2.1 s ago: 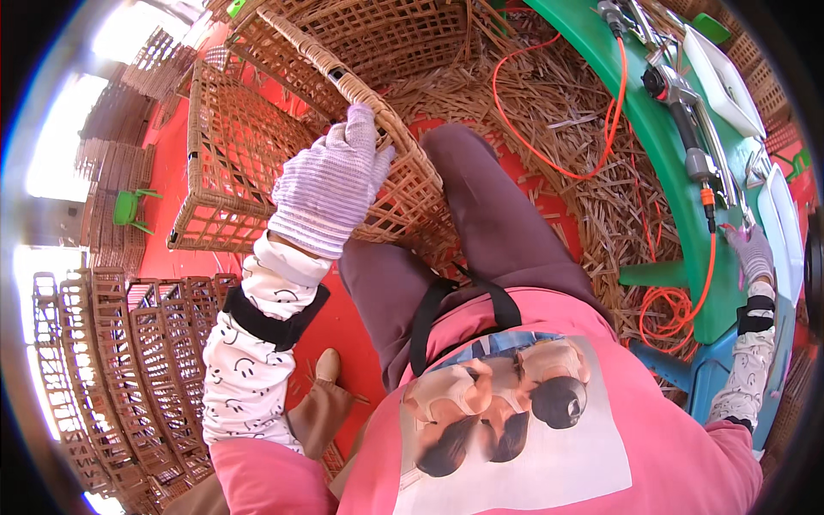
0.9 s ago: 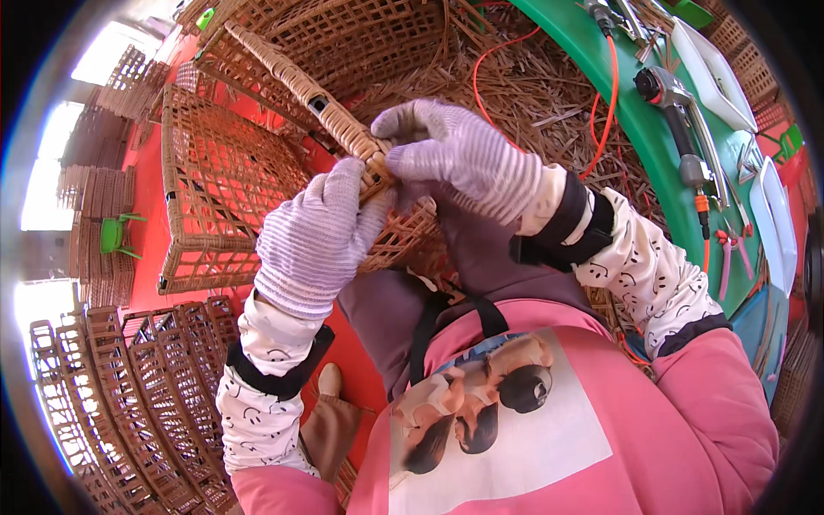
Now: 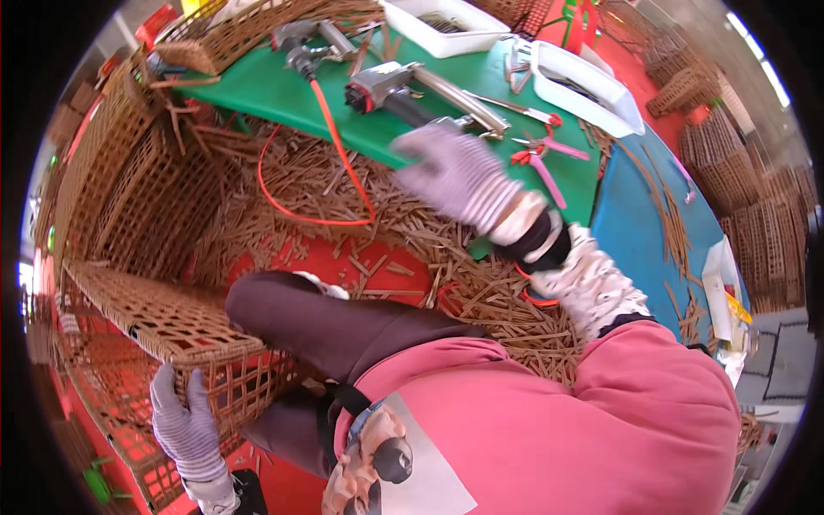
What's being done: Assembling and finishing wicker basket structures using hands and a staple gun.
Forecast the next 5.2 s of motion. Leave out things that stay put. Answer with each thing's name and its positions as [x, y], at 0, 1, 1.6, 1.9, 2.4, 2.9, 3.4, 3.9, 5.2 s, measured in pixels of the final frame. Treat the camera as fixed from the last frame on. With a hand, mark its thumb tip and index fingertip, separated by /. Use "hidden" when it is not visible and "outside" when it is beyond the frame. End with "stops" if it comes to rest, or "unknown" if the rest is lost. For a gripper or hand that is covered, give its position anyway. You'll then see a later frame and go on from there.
wicker basket with black strip in its lattice: [180, 341] [163, 359] [167, 369] [147, 367] [147, 349] [148, 351] [130, 332] [122, 345] [124, 390]
wicker basket frame: [109, 393] [109, 393] [109, 393] [109, 393] [109, 393] [109, 393] [109, 393] [109, 393] [131, 463]
pointed metal weaving tool with red end: [515, 108] [284, 316] [231, 404] [226, 389] [199, 386] [223, 328] [154, 338] [147, 312] hidden
left hand: [190, 380]/[168, 367] [213, 411]/[169, 386] [215, 426]/[175, 418] [206, 396]/[168, 383] [205, 395]/[172, 378] [206, 387]/[178, 383] [207, 391]/[180, 386] [207, 367]/[182, 365] [165, 472]/[163, 488]
right hand: [403, 184]/[404, 158] [323, 317]/[324, 307] [257, 391]/[269, 406] [247, 379]/[255, 394] [232, 389]/[242, 391] [254, 336]/[269, 343] [178, 367]/[194, 368] [174, 329]/[198, 321] [194, 398]/[166, 351]

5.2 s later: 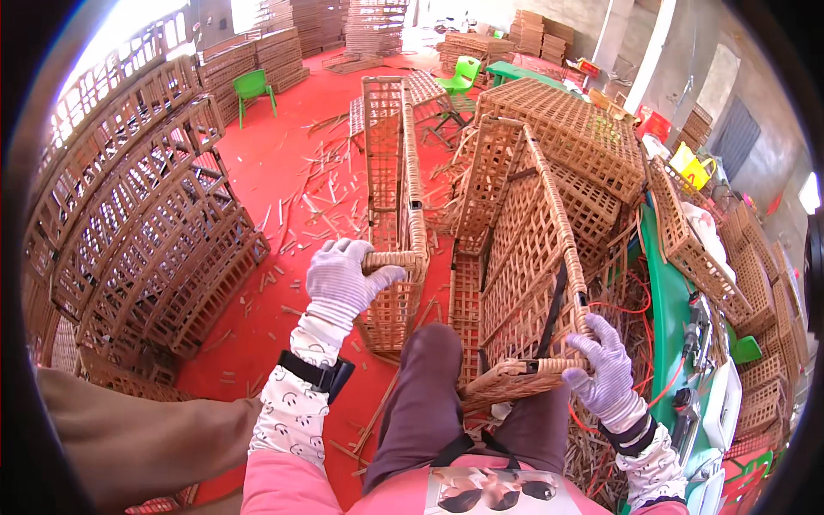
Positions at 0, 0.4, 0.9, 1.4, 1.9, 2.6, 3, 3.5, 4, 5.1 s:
wicker basket with black strip in its lattice: [521, 264] [522, 263] [532, 257] [513, 274] [449, 264] [478, 304] [502, 322] [485, 307] [483, 305] [506, 316]
wicker basket frame: [393, 212] [370, 214] [363, 195] [373, 174] stops
left hand: [400, 272]/[365, 253] [374, 242]/[350, 217] [344, 185]/[324, 158] [365, 323]/[383, 336] [292, 295]/[314, 313] [323, 249]/[338, 286] [425, 290]/[412, 251] [415, 320]/[405, 295] [421, 319]/[397, 277] [428, 276]/[411, 247]
right hand: [564, 375]/[579, 338] [552, 390]/[575, 345] [542, 400]/[562, 361] [486, 387]/[513, 318] [448, 384]/[459, 354] [490, 258]/[483, 242] [493, 292]/[490, 258] [481, 256]/[492, 229] [479, 257]/[492, 227] [527, 286]/[549, 244]

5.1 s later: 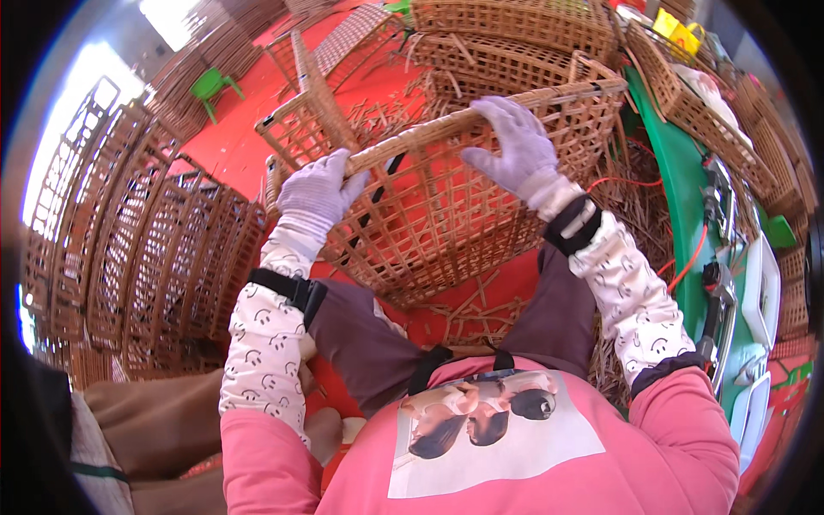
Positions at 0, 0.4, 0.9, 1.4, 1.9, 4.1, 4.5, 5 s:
wicker basket with black strip in its lattice: [457, 193] [482, 179] [485, 177] [483, 181] [454, 186] [449, 158] [449, 162] [443, 171]
grey pneumatic staple gun: [718, 309] [718, 313] [716, 318] [725, 319] [743, 298] [490, 231] [490, 237] [584, 250]
left hand: [364, 176]/[342, 155] [372, 167]/[350, 148] [356, 160]/[341, 139] [358, 160]/[343, 140] [372, 160]/[349, 138] [368, 154]/[354, 138] [356, 175]/[338, 150] [342, 172]/[333, 144]
right hand: [469, 156]/[481, 106] [701, 239]/[720, 227] [707, 324]/[720, 316] [711, 317]/[723, 292] [734, 302]/[742, 285] [468, 274]/[467, 254] [480, 279]/[480, 261] [606, 252]/[594, 245]

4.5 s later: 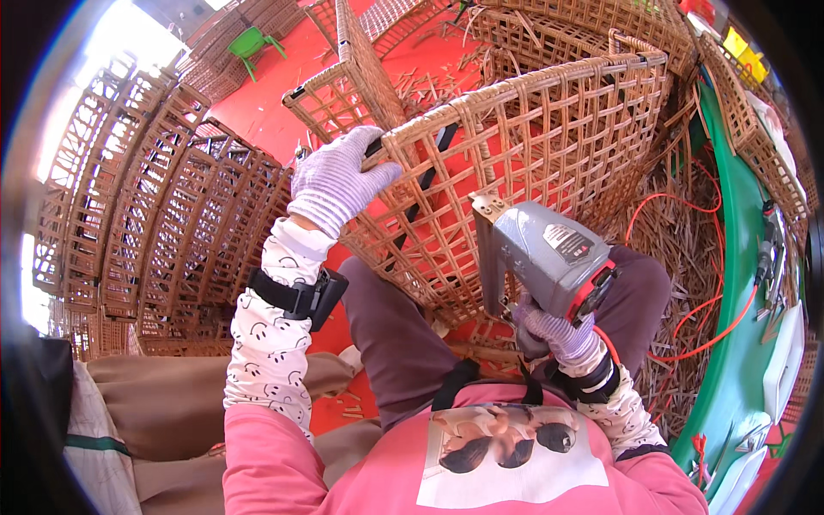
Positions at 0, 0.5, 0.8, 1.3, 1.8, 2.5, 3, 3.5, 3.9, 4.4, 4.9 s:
wicker basket with black strip in its lattice: [509, 167] [503, 184] [504, 189] [504, 189] [504, 189] [504, 189] [504, 189] [504, 189] [504, 189] [509, 183] [512, 176]
grey pneumatic staple gun: [543, 264] [640, 295] [640, 304] stops
left hand: [394, 170]/[374, 136] [376, 168]/[367, 133] [419, 226]/[390, 169] [438, 209]/[396, 146] [436, 206]/[390, 146] unknown
right hand: [524, 310]/[527, 289] [658, 297]/[647, 284] [656, 302]/[649, 280] [654, 313]/[645, 277] [655, 313]/[646, 278] [655, 314]/[646, 280] stops

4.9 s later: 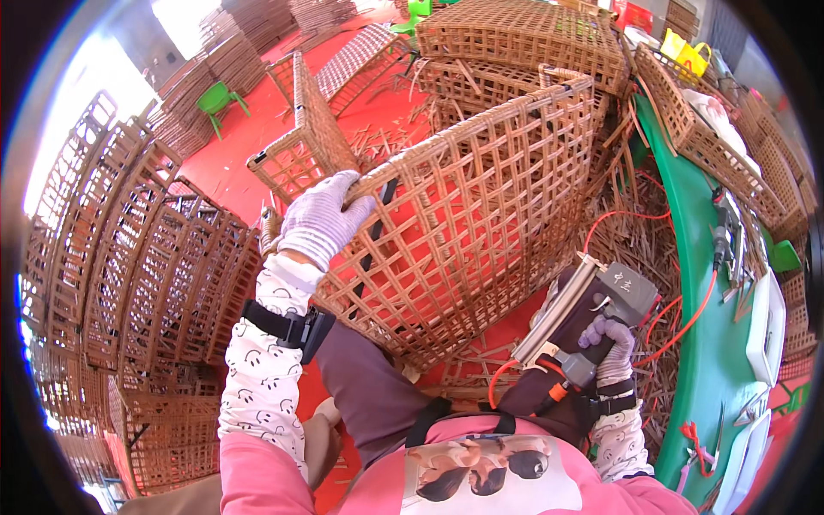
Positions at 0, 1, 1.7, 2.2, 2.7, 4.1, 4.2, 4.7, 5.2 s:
wicker basket with black strip in its lattice: [457, 219] [452, 224] [450, 228] [459, 227] [451, 229] [457, 223] [455, 222] [436, 230] [415, 230]
grey pneumatic staple gun: [595, 315] [604, 325] [600, 325] [598, 324] [735, 323] [728, 365] [728, 365] [724, 372] [724, 372]
left hand: [369, 202]/[351, 175] [323, 204]/[320, 168] [346, 206]/[333, 181] [347, 214]/[340, 191] [368, 209]/[345, 194] [360, 200]/[343, 181] [359, 200]/[344, 185] [285, 200]/[304, 210] [249, 179]/[274, 184]
right hand: [609, 324]/[600, 298] [620, 329]/[612, 323] [616, 326]/[608, 311] [612, 327]/[608, 327] [764, 328]/[752, 312] [711, 375]/[739, 360] [714, 375]/[742, 357] [367, 289]/[327, 237] [448, 357]/[436, 350]

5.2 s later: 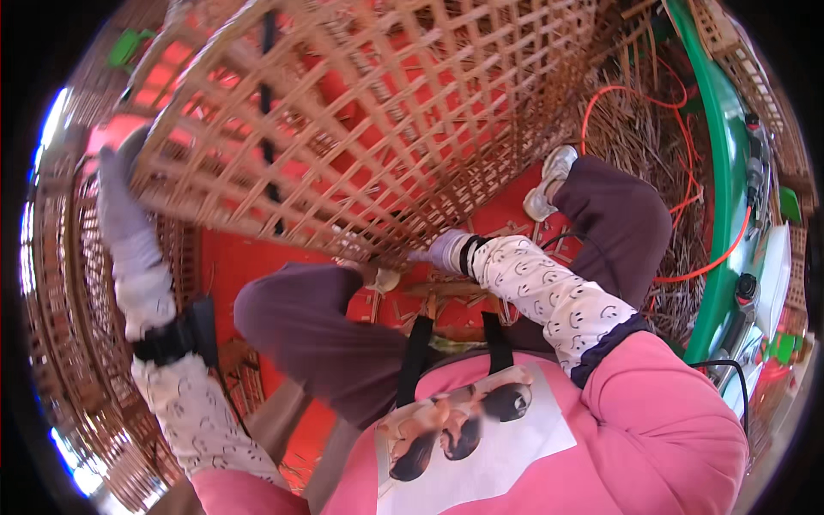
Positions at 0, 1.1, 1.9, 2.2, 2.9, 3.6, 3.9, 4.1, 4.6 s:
wicker basket with black strip in its lattice: [367, 122] [424, 54] [430, 89] [417, 90] [422, 135] [319, 189] [279, 100] [314, 86] [360, 56]
left hand: [109, 149]/[150, 127] [137, 176]/[164, 166] [156, 143]/[173, 141] [147, 139]/[166, 137] [143, 231]/[166, 198] [277, 238]/[271, 210] [234, 238]/[195, 222] [188, 254]/[113, 260] unknown
right hand: [434, 265]/[417, 256] [392, 130]/[319, 93] [537, 262]/[532, 242] [547, 266]/[543, 241] [532, 39]/outside [214, 49]/outside unknown

